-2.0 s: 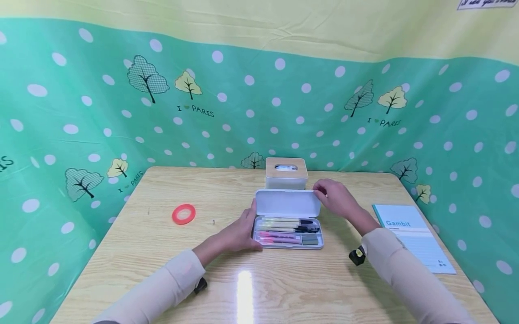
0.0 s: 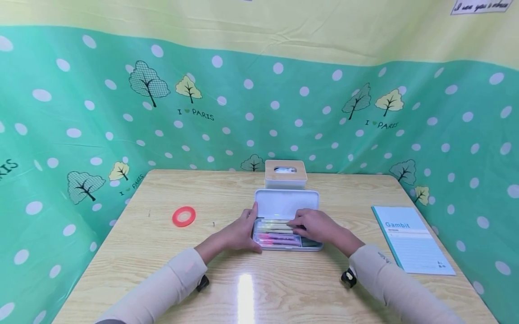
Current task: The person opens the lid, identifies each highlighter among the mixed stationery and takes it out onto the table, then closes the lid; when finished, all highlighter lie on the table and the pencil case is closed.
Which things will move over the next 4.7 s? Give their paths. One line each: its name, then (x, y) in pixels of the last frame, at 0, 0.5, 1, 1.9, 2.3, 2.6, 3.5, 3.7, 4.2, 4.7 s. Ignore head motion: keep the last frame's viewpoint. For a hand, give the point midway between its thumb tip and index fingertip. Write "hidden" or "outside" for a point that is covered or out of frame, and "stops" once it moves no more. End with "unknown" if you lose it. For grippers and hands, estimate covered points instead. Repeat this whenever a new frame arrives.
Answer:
yellow highlighter: (280, 226) (280, 226) (284, 223) (313, 216) (328, 218) (337, 220) stops
right hand: (288, 231) (289, 230) (296, 225) (325, 219) (341, 222) (350, 223) (350, 225) (351, 225) (338, 217) (305, 223)

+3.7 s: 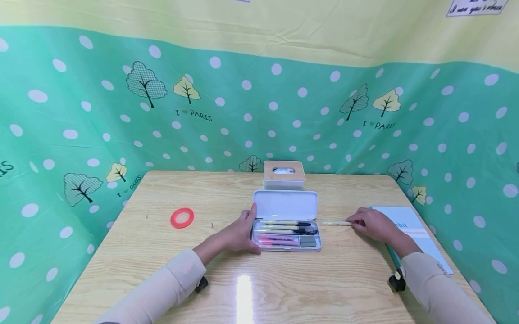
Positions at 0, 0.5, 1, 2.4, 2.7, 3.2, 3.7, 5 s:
yellow highlighter: (280, 222) (280, 222) (280, 222) (280, 222) (290, 219) (312, 217) (329, 219) (339, 226)
right hand: (349, 225) (337, 217) (303, 223) (295, 228) (305, 223) (326, 220) (343, 223) (353, 229)

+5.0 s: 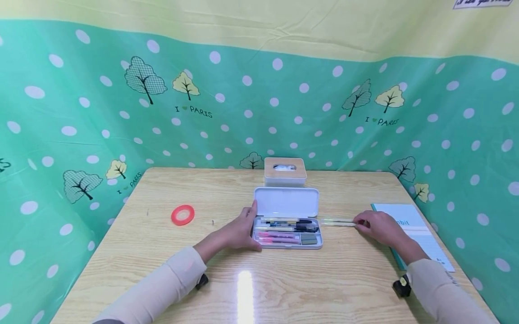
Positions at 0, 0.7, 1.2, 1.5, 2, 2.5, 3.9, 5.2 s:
yellow highlighter: (281, 220) (281, 220) (281, 220) (281, 220) (281, 220) (280, 219) (295, 218) (336, 223)
right hand: (354, 227) (345, 218) (325, 216) (314, 217) (298, 219) (292, 223) (307, 222) (350, 229)

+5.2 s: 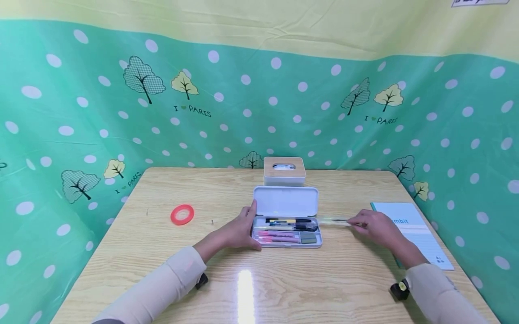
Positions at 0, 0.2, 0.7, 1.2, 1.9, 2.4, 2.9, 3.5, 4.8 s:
yellow highlighter: (335, 221) (336, 222) (338, 226) (338, 227) (343, 230) stops
yellow highlighter: (277, 228) (277, 228) (277, 228) (277, 228) (277, 228) (277, 228) (277, 228) (275, 228) (304, 219)
right hand: (350, 228) (351, 228) (352, 228) (352, 230) (341, 223) (317, 221) (290, 227) (283, 230) (318, 221)

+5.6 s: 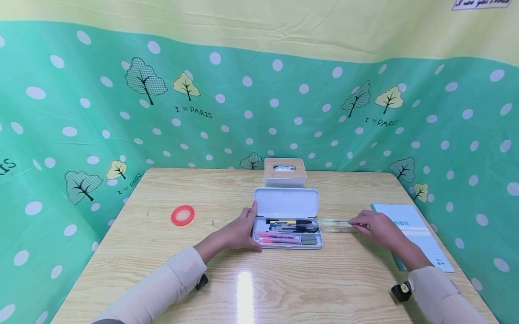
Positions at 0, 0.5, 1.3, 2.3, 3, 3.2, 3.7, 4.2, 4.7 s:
pink highlighter: (277, 234) (277, 234) (277, 234) (277, 234) (277, 234) (277, 234) (278, 234) (279, 234) (296, 229)
right hand: (351, 227) (353, 229) (351, 226) (313, 230) (290, 242) (290, 244) (289, 243) (292, 240) (309, 233)

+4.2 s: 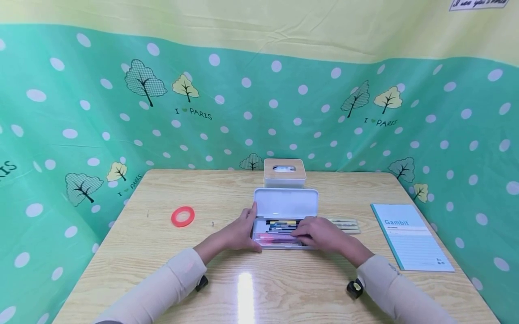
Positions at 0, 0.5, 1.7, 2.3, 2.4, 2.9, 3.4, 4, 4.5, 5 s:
pink highlighter: (279, 234) (295, 230) (339, 229) (340, 235) (340, 235) (339, 234) (346, 234) stops
right hand: (291, 240) (309, 233) (352, 234) (354, 238) (354, 238) (354, 236) (347, 232) (321, 234) (299, 238) (288, 246)

